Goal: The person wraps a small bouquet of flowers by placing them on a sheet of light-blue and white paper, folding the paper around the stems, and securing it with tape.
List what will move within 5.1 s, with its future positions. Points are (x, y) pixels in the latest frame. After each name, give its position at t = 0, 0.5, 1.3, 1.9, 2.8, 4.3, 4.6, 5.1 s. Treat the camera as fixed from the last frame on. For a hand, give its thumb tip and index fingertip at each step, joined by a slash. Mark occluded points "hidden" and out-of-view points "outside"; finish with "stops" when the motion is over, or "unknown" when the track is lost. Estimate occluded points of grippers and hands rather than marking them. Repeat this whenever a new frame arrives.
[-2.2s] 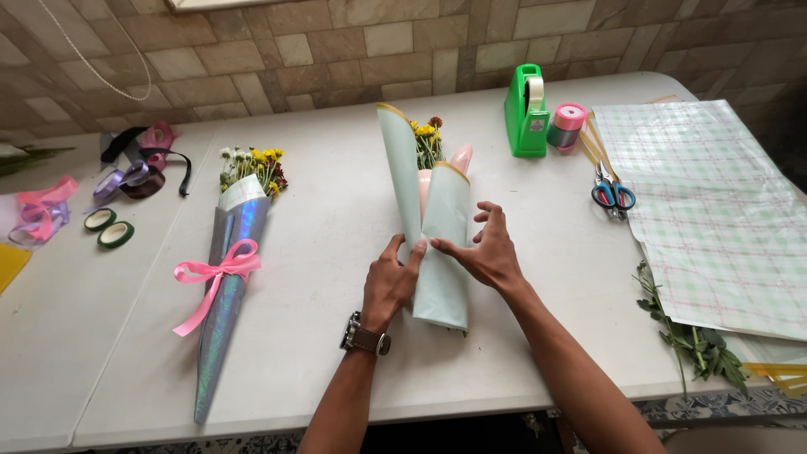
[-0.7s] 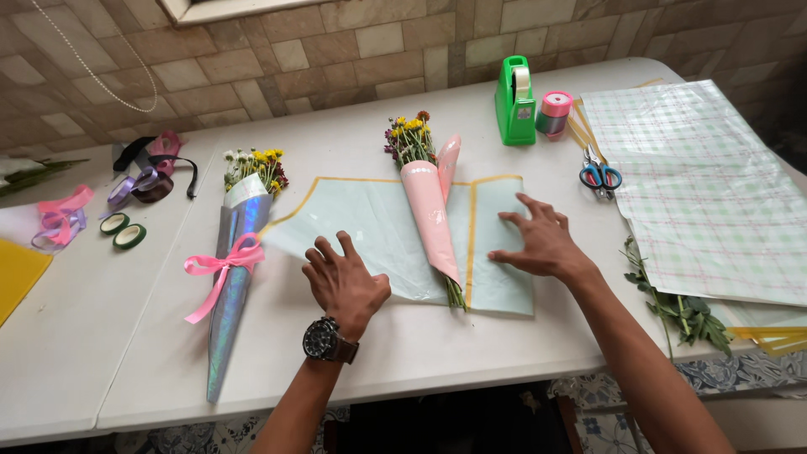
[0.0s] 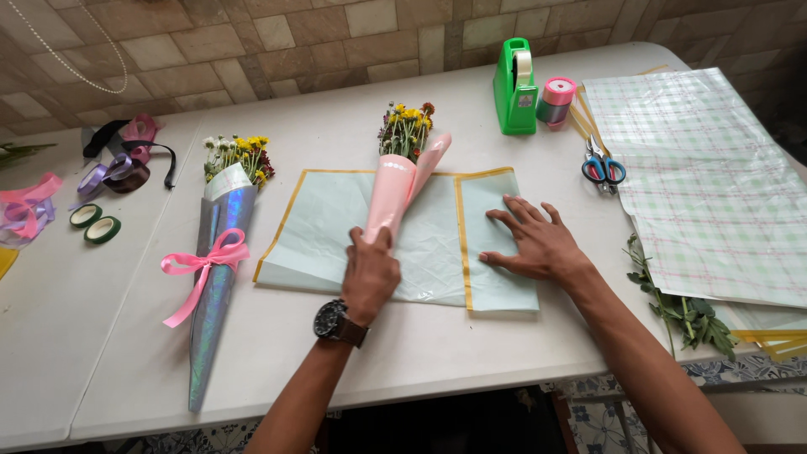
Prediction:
pink-wrapped flower bouquet: (390, 198) (363, 200) stops
light-blue gold-edged wrapping paper: (410, 240) (400, 236) (402, 234) (392, 241) (389, 241) (388, 238) (385, 234) (385, 241)
left hand: (393, 265)/(390, 249) (480, 269)/(467, 238) (476, 276)/(473, 231) (515, 214)/(498, 182) (525, 232)/(516, 177) (515, 208)/(516, 188) (514, 200)/(517, 180) (525, 112)/(511, 92)
right hand: (480, 255)/(488, 216) (497, 230)/(502, 209) (500, 192)/(499, 179) (513, 186)/(515, 155) (517, 193)/(530, 153) (530, 317)/(529, 306) (525, 287)/(529, 289) (536, 99)/(539, 98)

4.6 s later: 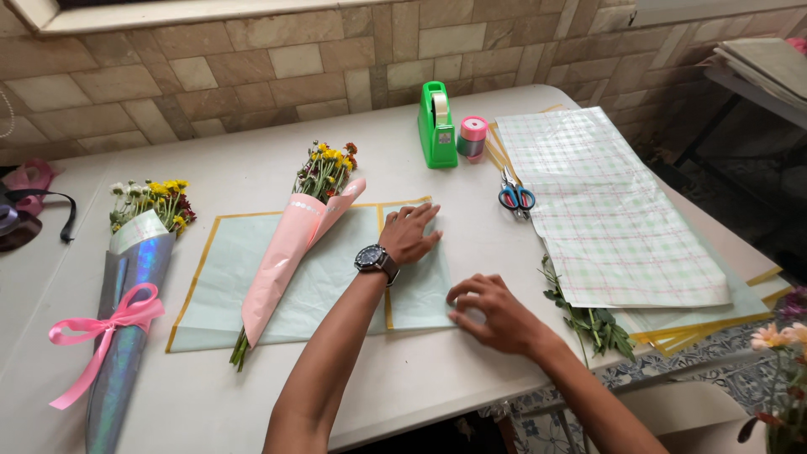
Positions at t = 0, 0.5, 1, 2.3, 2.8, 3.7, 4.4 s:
green tape dispenser: (436, 127) (437, 117) (434, 127) (455, 175) (456, 175) (457, 182) (457, 182)
piece of clear tape: hidden hidden hidden (484, 201) (484, 199) (392, 253) (382, 245)
left hand: (440, 231)/(442, 212) (444, 149)/(431, 131) (448, 149)/(440, 144) (470, 207)/(479, 179) (466, 210)/(485, 193) (394, 237)/(389, 237) (376, 244)/(374, 242)
right hand: (451, 316)/(456, 317) (452, 137)/(456, 136) (447, 129)/(448, 138) (484, 201)/(488, 216) (487, 201)/(497, 213) (398, 261)/(400, 259) (393, 248)/(389, 252)

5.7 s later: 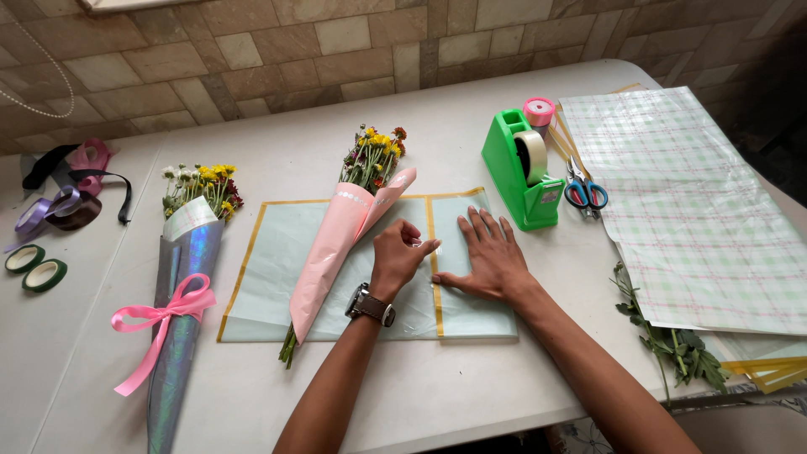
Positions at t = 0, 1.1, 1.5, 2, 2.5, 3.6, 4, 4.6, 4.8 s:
pink-wrapped flower bouquet: (339, 230) (339, 230) (339, 230) (339, 230) (325, 228) (407, 225) stops
left hand: (436, 242)/(420, 237) (463, 263)/(456, 246) (487, 311)/(455, 250) (510, 355)/(525, 316) (331, 290)/(294, 263) (444, 293)/(409, 256) (427, 292)/(389, 259) (337, 335)/(331, 323) (333, 322)/(330, 319)
right hand: (433, 279)/(459, 220) (452, 269)/(464, 216) (466, 222)/(469, 205) (466, 214)/(467, 197) (462, 209)/(461, 201) (449, 268)/(448, 237) (436, 268)/(435, 251) (354, 347)/(355, 315) (348, 335)/(353, 317)

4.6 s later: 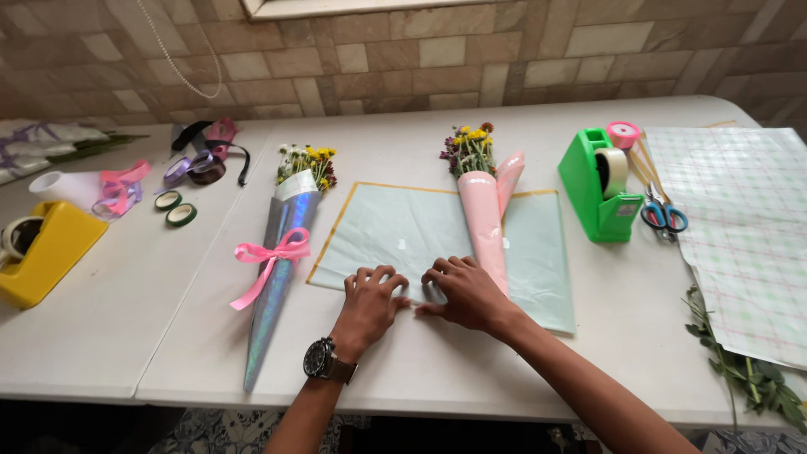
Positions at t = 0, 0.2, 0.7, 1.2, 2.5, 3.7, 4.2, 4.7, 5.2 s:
light-blue gold-edged wrapping paper: (441, 245) (440, 244) (448, 242) (447, 242) (448, 241) (460, 243) (461, 245) (460, 243) (464, 239)
left hand: (407, 301)/(403, 291) (407, 289)/(403, 287) (428, 272)/(424, 259) (415, 273)/(404, 263) (392, 253)/(376, 240) (444, 263)/(444, 242) (446, 264)/(444, 245) (437, 273)/(457, 262) (432, 227)/(442, 209)
right hand: (423, 312)/(427, 285) (419, 301)/(425, 287) (440, 280)/(437, 274) (436, 294)/(441, 292) (432, 288)/(439, 290) (458, 295)/(450, 261) (454, 294)/(449, 284) (452, 297)/(447, 289) (460, 297)/(451, 288)

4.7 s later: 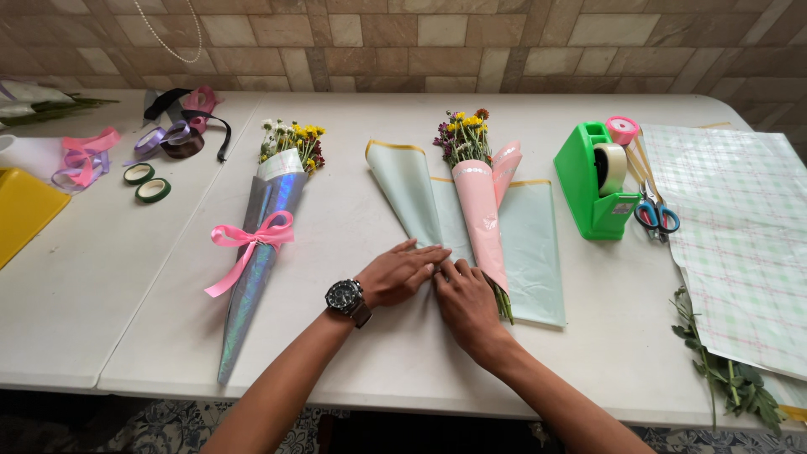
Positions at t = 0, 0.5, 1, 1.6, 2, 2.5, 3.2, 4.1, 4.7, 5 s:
left hand: (432, 267)/(452, 257) (426, 218)/(438, 200) (437, 184)/(436, 175) (431, 259)/(438, 239) (425, 275)/(433, 260) (391, 205)/(395, 203) (392, 201)/(382, 175) (427, 232)/(444, 223) (436, 193)/(441, 182) (436, 186)/(440, 170)
right hand: (445, 291)/(440, 283) (453, 292)/(444, 283) (453, 294)/(443, 295) (444, 289)/(442, 287) (446, 284)/(444, 286) (450, 290)/(444, 285) (464, 289)/(447, 289) (452, 297)/(440, 283) (464, 292)/(442, 283) (463, 290)/(444, 284)

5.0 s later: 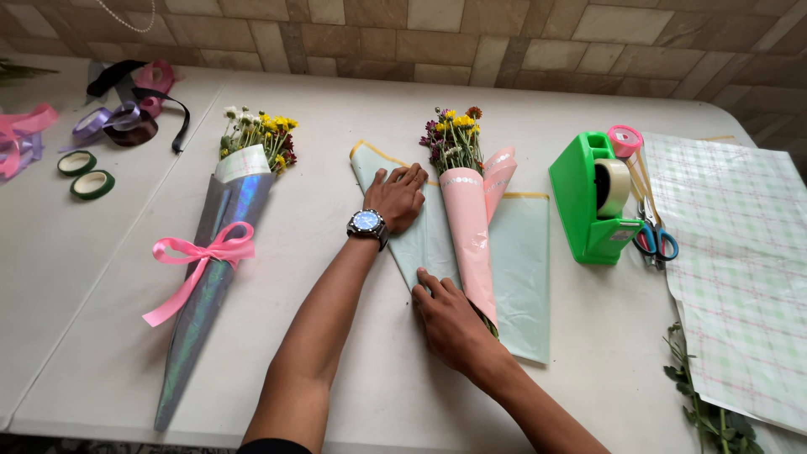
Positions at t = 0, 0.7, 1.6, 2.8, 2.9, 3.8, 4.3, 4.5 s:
light-blue gold-edged wrapping paper: (443, 255) (444, 250) (453, 267) (464, 254) (463, 252) (457, 254) (458, 263) (448, 267)
piece of clear tape: hidden hidden hidden (626, 211) (628, 218) (624, 227) (640, 243) (607, 237)
left hand: (420, 193)/(425, 173) (418, 237)/(417, 220) (494, 284)/(430, 254) (515, 298)/(436, 247) (515, 299)/(437, 249) (509, 296)/(433, 246) (503, 288)/(433, 245) (458, 253)/(422, 244)
right hand: (444, 316)/(423, 309) (430, 312)/(422, 304) (530, 290)/(525, 282) (633, 203)/(628, 217) (641, 212)/(630, 224) (617, 226)/(623, 245) (635, 237)/(644, 241) (607, 230)/(618, 237)

